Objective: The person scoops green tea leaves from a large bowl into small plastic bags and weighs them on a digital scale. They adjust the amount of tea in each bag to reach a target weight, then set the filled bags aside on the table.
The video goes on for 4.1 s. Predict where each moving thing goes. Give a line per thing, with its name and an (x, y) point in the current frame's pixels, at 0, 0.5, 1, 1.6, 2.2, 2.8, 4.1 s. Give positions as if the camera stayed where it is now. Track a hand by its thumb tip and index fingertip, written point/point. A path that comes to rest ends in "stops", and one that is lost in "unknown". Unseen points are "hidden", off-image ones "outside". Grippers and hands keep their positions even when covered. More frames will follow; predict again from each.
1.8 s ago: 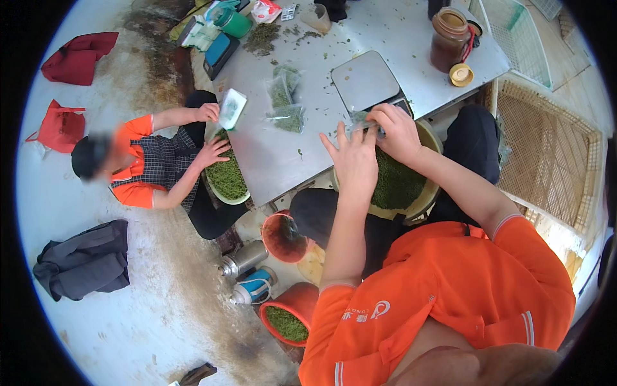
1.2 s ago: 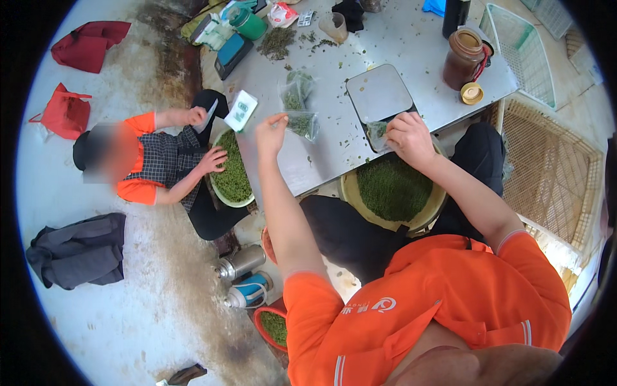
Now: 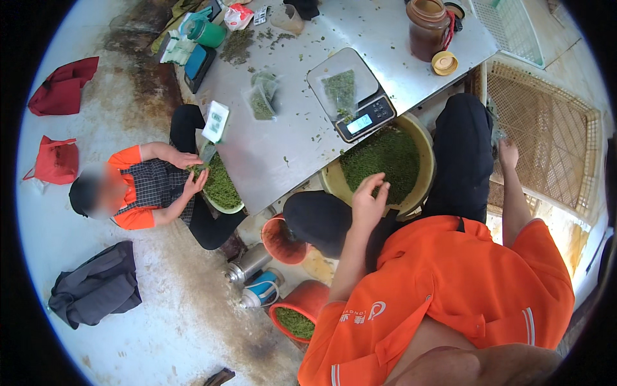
left hand: (385, 185)/(381, 174) (353, 128)/(354, 129) (350, 127)/(354, 129) (340, 104)/(333, 104) (335, 132)/(338, 126) (352, 165)/(352, 158) (355, 143)/(346, 135)
right hand: (501, 138)/(505, 140) (454, 100)/(456, 94) (451, 103)/(452, 97) (450, 103)/(449, 99) (447, 104)/(448, 101) unknown

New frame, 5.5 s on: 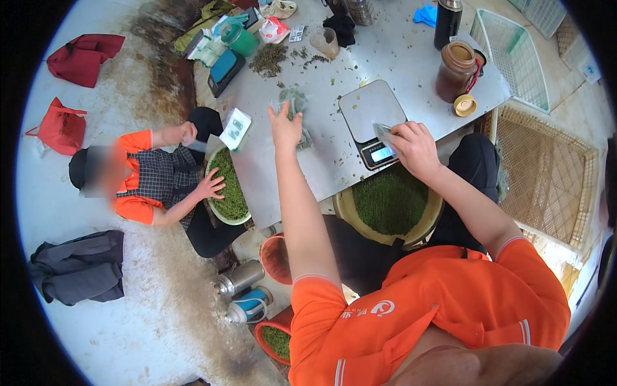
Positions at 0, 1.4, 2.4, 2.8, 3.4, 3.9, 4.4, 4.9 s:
small clear bag of tea leaves: (385, 135) (505, 184) hidden hidden hidden hidden hidden hidden
small clear bag of tea leaves: (287, 109) (380, 113) (380, 113) (380, 113) (380, 113) (378, 134) (379, 142) (391, 144)
small clear bag of tea leaves: (304, 139) (304, 139) (304, 139) (304, 139) (304, 139) (304, 139) (304, 139) (309, 123)
left hand: (292, 113)/(283, 103) (407, 215)/(398, 214) (374, 160)/(371, 149) (378, 187)/(380, 179) (381, 162)/(375, 151) (378, 148)/(378, 133) (383, 157)/(382, 143) (299, 116)/(295, 106)
right hand: (394, 147)/(392, 141) (515, 172)/(521, 171) (472, 146)/(473, 143) (471, 147)/(472, 144) (457, 149)/(457, 146) (392, 157)/(390, 143) (388, 148)/(388, 140) (403, 150)/(404, 149)

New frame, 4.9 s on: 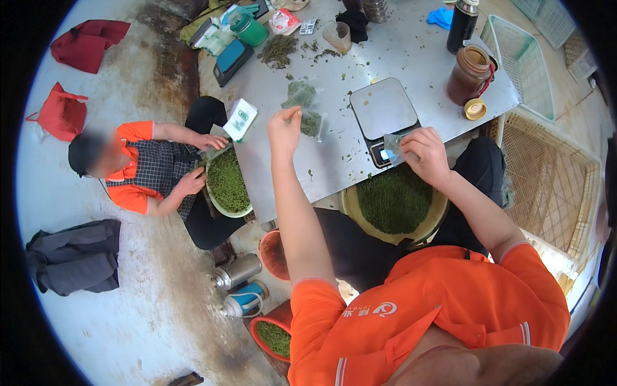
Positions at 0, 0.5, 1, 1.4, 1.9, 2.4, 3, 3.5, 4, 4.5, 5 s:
small clear bag of tea leaves: (394, 147) (534, 138) (502, 192) hidden hidden hidden hidden hidden hidden hidden hidden
small clear bag of tea leaves: (309, 124) (380, 119) (380, 119) (379, 119) (382, 120) (379, 120) (379, 119) (379, 130) (382, 143) (388, 148) (415, 143)
small clear bag of tea leaves: (299, 98) (299, 98) (299, 98) (299, 98) (299, 98) (299, 98) (299, 98) (299, 98) (299, 98) (295, 106) (349, 97)
left hand: (300, 117)/(296, 106) (384, 178)/(374, 162) (412, 219)/(409, 210) (388, 160)/(381, 150) (384, 167)/(377, 165) (377, 145)/(370, 140) (387, 183)/(383, 177) (380, 158)/(381, 144) (384, 164)/(385, 145) (310, 106)/(309, 99) (366, 107)/(350, 111)
right hand: (406, 152)/(408, 151) (538, 142)/(540, 135) (506, 190)/(510, 192) (502, 142)/(506, 135) (470, 147)/(471, 143) (468, 148)/(469, 145) (460, 147)/(461, 143) (395, 155)/(395, 148) (394, 156)/(391, 138) (399, 153)/(396, 148) (435, 157)/(427, 152)

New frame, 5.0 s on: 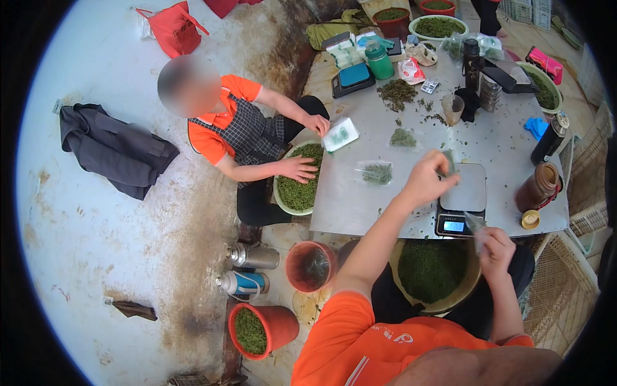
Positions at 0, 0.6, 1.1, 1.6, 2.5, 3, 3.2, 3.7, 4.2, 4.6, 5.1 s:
small clear bag of tea leaves: (475, 227) (557, 286) hidden hidden hidden hidden hidden hidden hidden hidden hidden
small clear bag of tea leaves: (446, 164) (470, 196) (470, 196) (470, 196) (470, 196) (470, 196) (470, 196) (470, 196) (470, 196) (465, 203) (461, 219)
left hand: (454, 179)/(441, 176) (443, 268)/(440, 267) (444, 298)/(440, 295) (435, 294)/(427, 288) (432, 274)/(432, 272) (422, 269)/(426, 267) (422, 266)/(427, 263) (437, 223)/(441, 216) (442, 252)/(445, 240) (451, 222)/(457, 207) (449, 228)/(457, 215)
right hand: (485, 244)/(482, 238) (562, 285)/(563, 281) (533, 270)/(539, 267) (522, 250)/(525, 247) (512, 251)/(514, 249) (512, 251)/(514, 248) (511, 251)/(513, 249) (511, 252)/(513, 249) (497, 238)/(500, 232) (461, 225)/(463, 221) (458, 227)/(465, 212)

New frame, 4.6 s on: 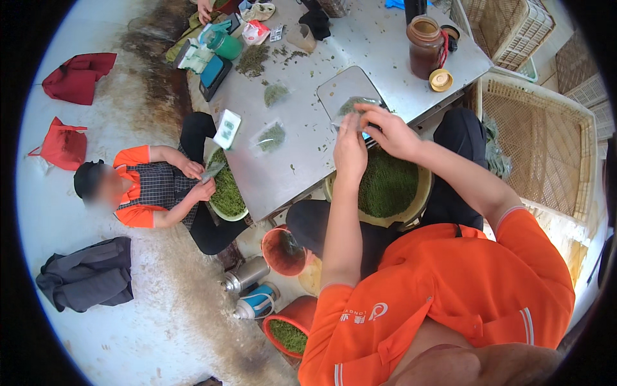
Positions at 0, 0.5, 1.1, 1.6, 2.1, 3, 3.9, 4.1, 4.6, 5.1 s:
small clear bag of tea leaves: (355, 109) (359, 125) (365, 123) (461, 83) (500, 167) hidden hidden hidden hidden hidden
small clear bag of tea leaves: (276, 95) (276, 95) (275, 94) (335, 95) (355, 103) (355, 103) (360, 134) (363, 135) (398, 124) (535, 123)
small clear bag of tea leaves: (271, 137) (271, 137) (271, 137) (271, 137) (271, 137) (271, 137) (271, 137) (271, 137) (293, 101) (353, 100)
left hand: (359, 133)/(356, 116) (358, 141)/(359, 124) (302, 95)/(295, 87) (340, 122)/(333, 107) (386, 194)/(382, 185) (366, 160)/(359, 146) (364, 156)/(366, 136) (283, 135)/(270, 123) (303, 125)/(279, 106) (369, 178)/(362, 165)
right hand: (367, 131)/(366, 125) (368, 133)/(363, 117) (378, 131)/(379, 128) (477, 98)/(474, 91) (505, 171)/(506, 171) (390, 129)/(383, 116) (370, 140)/(369, 134) (373, 143)/(371, 138) (414, 130)/(413, 131) (534, 121)/(535, 121)

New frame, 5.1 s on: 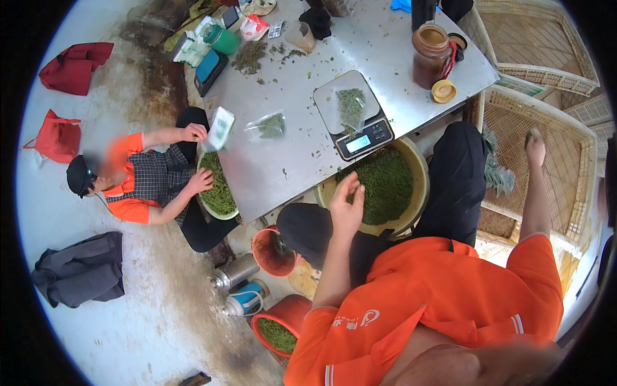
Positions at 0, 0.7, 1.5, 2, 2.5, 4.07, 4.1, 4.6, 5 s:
small clear bag of tea leaves: (350, 107) (350, 107) (350, 107) (350, 107) (350, 107) (350, 107) (350, 107) (349, 110) (356, 133)
left hand: (361, 189)/(355, 175) (385, 209)/(381, 205) (370, 207)/(372, 202) (345, 146)/(340, 138) (344, 146)/(342, 141) (353, 172)/(351, 163) (354, 173)/(352, 165) (356, 147)/(346, 129) (353, 148)/(356, 133)
right hand: (532, 136)/(532, 135) (493, 117)/(498, 112) (439, 127)/(440, 124) (440, 126)/(440, 123) (438, 126)/(438, 124) (437, 128)/(437, 125) (436, 128)/(436, 125) (369, 125)/(363, 119) (361, 143)/(362, 121)

